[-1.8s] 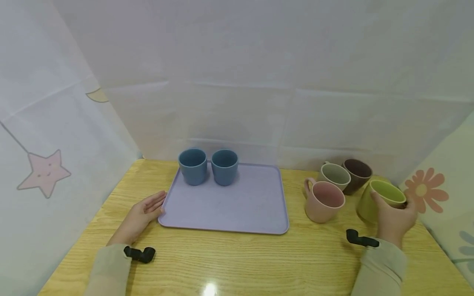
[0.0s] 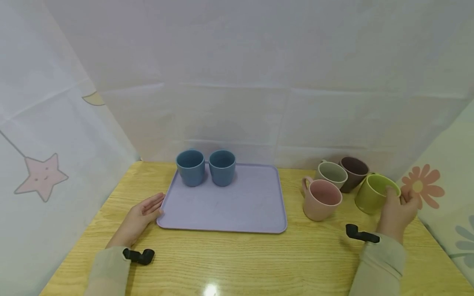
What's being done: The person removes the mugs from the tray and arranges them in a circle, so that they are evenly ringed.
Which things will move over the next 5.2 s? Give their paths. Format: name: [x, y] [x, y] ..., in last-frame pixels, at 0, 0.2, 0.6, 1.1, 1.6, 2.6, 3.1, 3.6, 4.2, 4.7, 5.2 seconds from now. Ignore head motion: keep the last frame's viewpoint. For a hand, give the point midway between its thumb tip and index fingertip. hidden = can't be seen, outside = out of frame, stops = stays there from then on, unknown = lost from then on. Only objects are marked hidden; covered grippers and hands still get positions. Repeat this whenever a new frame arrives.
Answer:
blue mug: [222, 168] [222, 168] [222, 168] [222, 168] [222, 168] [222, 168] [224, 168] [228, 175] [240, 186] [252, 194] [286, 187]

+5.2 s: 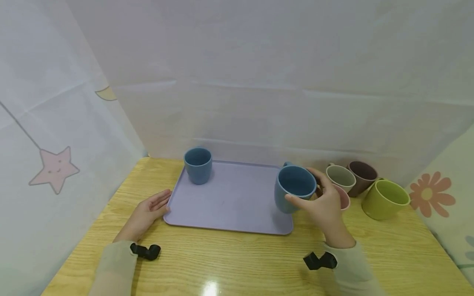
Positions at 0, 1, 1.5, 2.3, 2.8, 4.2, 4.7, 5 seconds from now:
blue mug: [294, 189] [380, 209] [391, 222] [390, 229] [391, 233] [386, 224] stops
right hand: [291, 182] [380, 199] [393, 213] [394, 222] [394, 227] [388, 218] [388, 217] [393, 209]

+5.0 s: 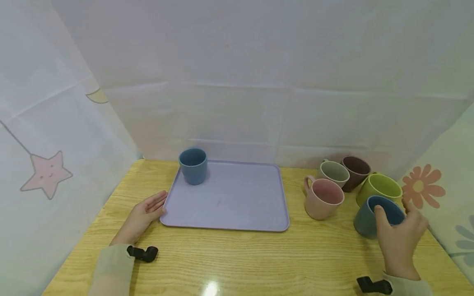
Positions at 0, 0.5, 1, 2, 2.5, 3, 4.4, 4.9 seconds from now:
blue mug: [193, 166] [193, 166] [193, 166] [193, 166] [194, 167] [193, 166] [211, 182] [227, 189]
right hand: [386, 203] [337, 186] [273, 174] [206, 161] [191, 160] [188, 158] [205, 175] [223, 182]

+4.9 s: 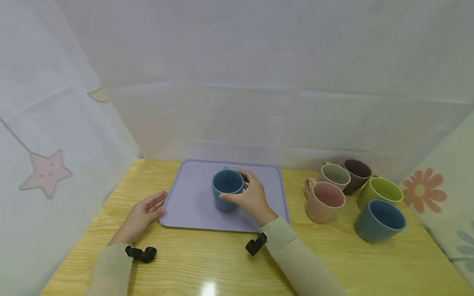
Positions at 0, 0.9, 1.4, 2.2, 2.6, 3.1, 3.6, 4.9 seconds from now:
blue mug: [227, 190] [270, 209] [300, 227] [338, 245] [351, 244] [354, 235] [354, 234] [352, 230]
right hand: [223, 183] [267, 202] [297, 220] [336, 235] [348, 233] [355, 229] [356, 229] [345, 211]

